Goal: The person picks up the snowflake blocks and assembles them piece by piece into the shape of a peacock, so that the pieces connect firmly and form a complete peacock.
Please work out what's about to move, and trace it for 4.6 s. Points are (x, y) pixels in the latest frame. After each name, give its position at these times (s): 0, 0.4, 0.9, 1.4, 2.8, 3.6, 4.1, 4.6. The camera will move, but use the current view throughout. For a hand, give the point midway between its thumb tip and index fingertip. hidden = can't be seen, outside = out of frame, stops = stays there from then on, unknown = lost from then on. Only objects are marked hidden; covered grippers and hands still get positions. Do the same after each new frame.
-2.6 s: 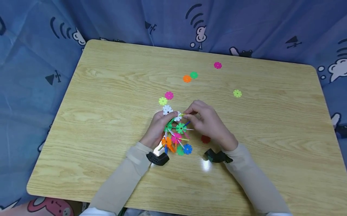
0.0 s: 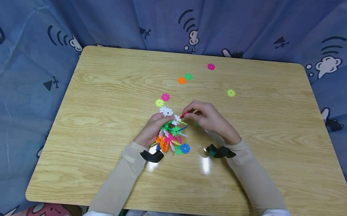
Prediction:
red snowflake block: (183, 116) (182, 118) (181, 116) (179, 113) (185, 120) (186, 123) stops
green snowflake block: (198, 125) (198, 125) (198, 125) (198, 125) (186, 114) (184, 119) (183, 119) (182, 122)
right hand: (190, 116) (189, 118) (187, 117) (199, 110) (193, 112) (190, 117) (189, 118) (188, 120)

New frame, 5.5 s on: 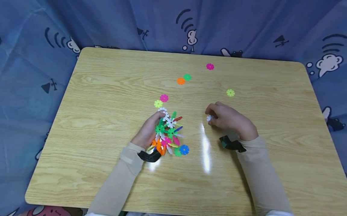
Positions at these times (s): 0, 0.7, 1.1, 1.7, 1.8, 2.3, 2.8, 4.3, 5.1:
white snowflake block: (209, 118) (187, 107) (170, 111) (173, 113) stops
right hand: (213, 118) (193, 106) (178, 110) (180, 115) stops

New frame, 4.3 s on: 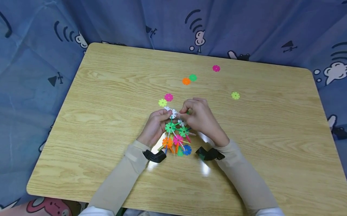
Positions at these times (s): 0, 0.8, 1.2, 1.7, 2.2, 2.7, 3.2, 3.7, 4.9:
multicolored snowflake block assembly: (175, 133) (176, 134) (177, 135) (176, 133) (175, 133) (168, 130) (168, 131) (173, 136) (173, 135)
red snowflake block: hidden hidden hidden hidden (190, 124) (178, 117) (178, 119) (189, 128) (190, 129)
green snowflake block: hidden hidden hidden hidden hidden (176, 112) (175, 113) (186, 122) (188, 122)
yellow snowflake block: hidden hidden hidden hidden hidden hidden hidden (188, 106) (181, 114)
right hand: (185, 117) (185, 118) (186, 118) (185, 116) (186, 114) (188, 117) (178, 133) (192, 107) (189, 114)

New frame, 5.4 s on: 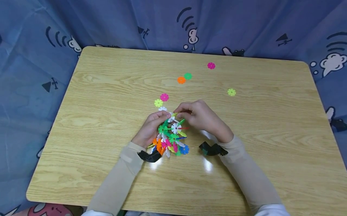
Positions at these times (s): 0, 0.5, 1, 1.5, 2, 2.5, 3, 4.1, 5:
red snowflake block: (184, 128) (174, 120) (174, 122) (177, 126) (187, 131) (188, 132) (189, 132) (187, 133) (188, 136)
green snowflake block: (182, 122) (172, 115) (173, 116) (179, 121) (186, 125) (186, 125) (187, 126) (186, 127) (187, 129)
yellow snowflake block: (174, 115) (168, 109) (168, 110) (173, 112) (181, 117) (181, 117) (183, 117) (181, 119) (183, 121)
green snowflake block: (178, 152) (178, 152) (179, 135) (179, 120) (182, 104) (177, 113) (178, 114) (177, 115) (178, 118)
left hand: (176, 117) (168, 112) (169, 111) (172, 114) (177, 119) (179, 119) (179, 119) (178, 119) (179, 122)
right hand: (182, 115) (187, 133) (183, 131) (185, 122) (186, 105) (184, 110) (185, 111) (185, 114) (184, 117)

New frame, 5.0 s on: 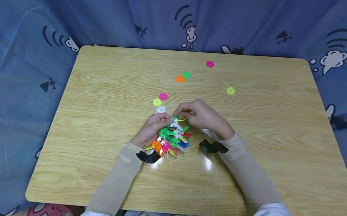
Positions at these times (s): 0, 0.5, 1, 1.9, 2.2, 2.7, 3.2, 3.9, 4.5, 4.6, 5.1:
red snowflake block: (187, 135) (184, 126) hidden hidden hidden (190, 129) (189, 132) stops
green snowflake block: (185, 128) (181, 119) hidden hidden hidden (187, 124) (188, 126) (187, 128) (187, 129) (187, 129) (186, 126)
white snowflake block: hidden hidden hidden hidden (179, 116) (182, 102) (178, 111) (178, 115) stops
yellow snowflake block: (181, 121) (177, 112) (173, 111) (177, 112) (178, 112) (184, 118) (185, 121) stops
green snowflake block: (176, 118) (172, 108) (171, 106) (175, 109) (174, 108) (180, 112) (182, 116) stops
left hand: (178, 121) (175, 114) (174, 113) (177, 115) (176, 114) (180, 118) stops
right hand: (183, 116) (182, 108) (182, 117) (188, 119) (190, 118) (188, 103) (184, 108) (185, 111) (183, 111) (183, 111) (180, 111)

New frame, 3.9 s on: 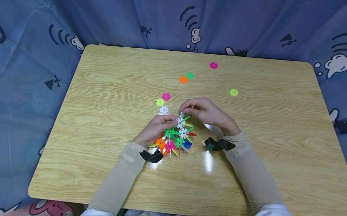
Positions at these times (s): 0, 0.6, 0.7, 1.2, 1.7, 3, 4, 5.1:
red snowflake block: (192, 134) (192, 135) (192, 135) (191, 133) hidden hidden (189, 137) (187, 140)
white snowflake block: (182, 115) (180, 116) (180, 116) (179, 116) (177, 115) hidden (179, 120) (178, 123)
yellow snowflake block: (188, 125) (189, 125) (188, 125) (187, 124) hidden hidden (187, 129) (184, 132)
green snowflake block: (187, 118) (187, 119) (187, 118) (185, 117) (183, 116) hidden (186, 123) (185, 126)
right hand: (188, 111) (187, 112) (186, 112) (183, 112) (180, 115) (177, 117) (186, 117) (185, 121)

